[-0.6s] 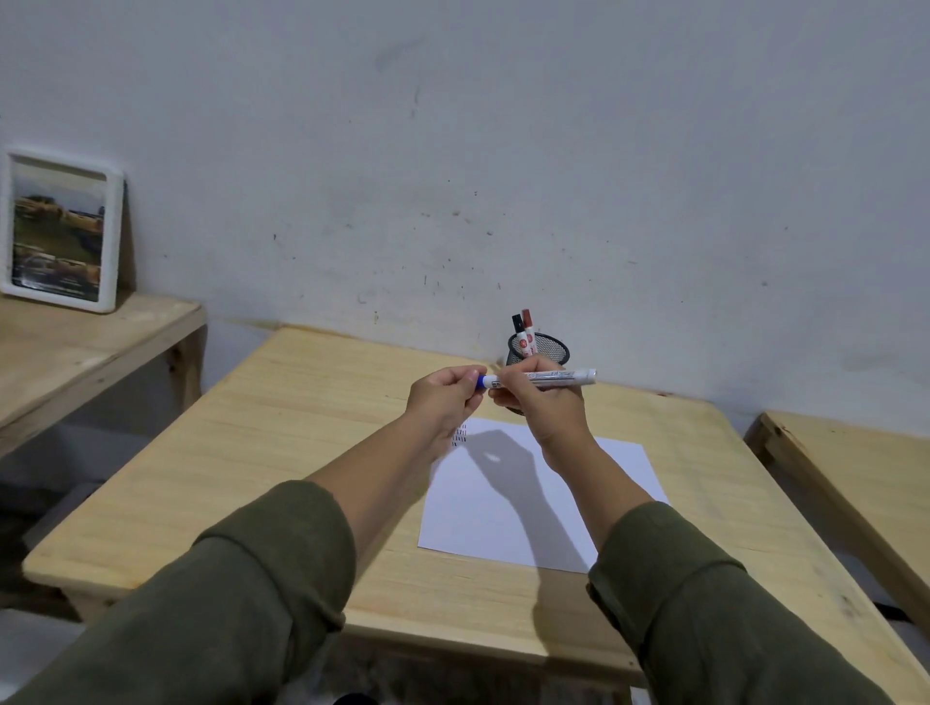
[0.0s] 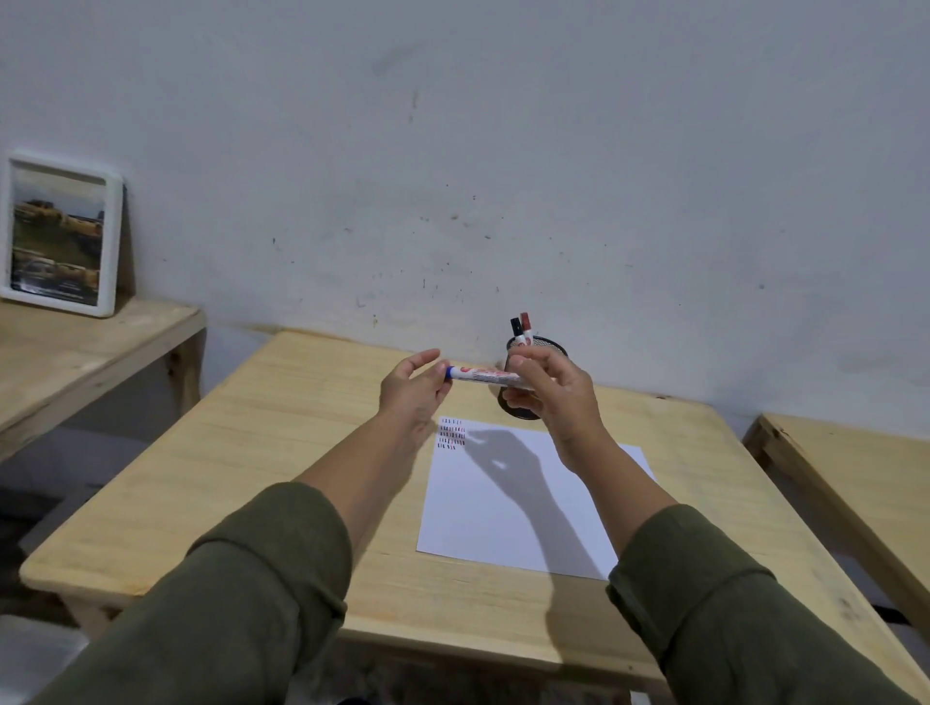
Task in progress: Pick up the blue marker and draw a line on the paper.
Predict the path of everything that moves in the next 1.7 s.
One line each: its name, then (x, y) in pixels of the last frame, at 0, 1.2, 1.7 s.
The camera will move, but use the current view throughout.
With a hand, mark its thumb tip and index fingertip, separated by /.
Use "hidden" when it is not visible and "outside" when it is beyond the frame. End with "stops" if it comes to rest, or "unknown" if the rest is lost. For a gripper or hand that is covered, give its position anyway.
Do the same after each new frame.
blue-capped white marker: (490, 375) (561, 295) (533, 338)
left hand: (445, 365)/(442, 355) (447, 436)/(428, 413) (455, 455)/(433, 411)
right hand: (511, 363)/(508, 357) (554, 292)/(555, 293) (527, 332)/(536, 331)

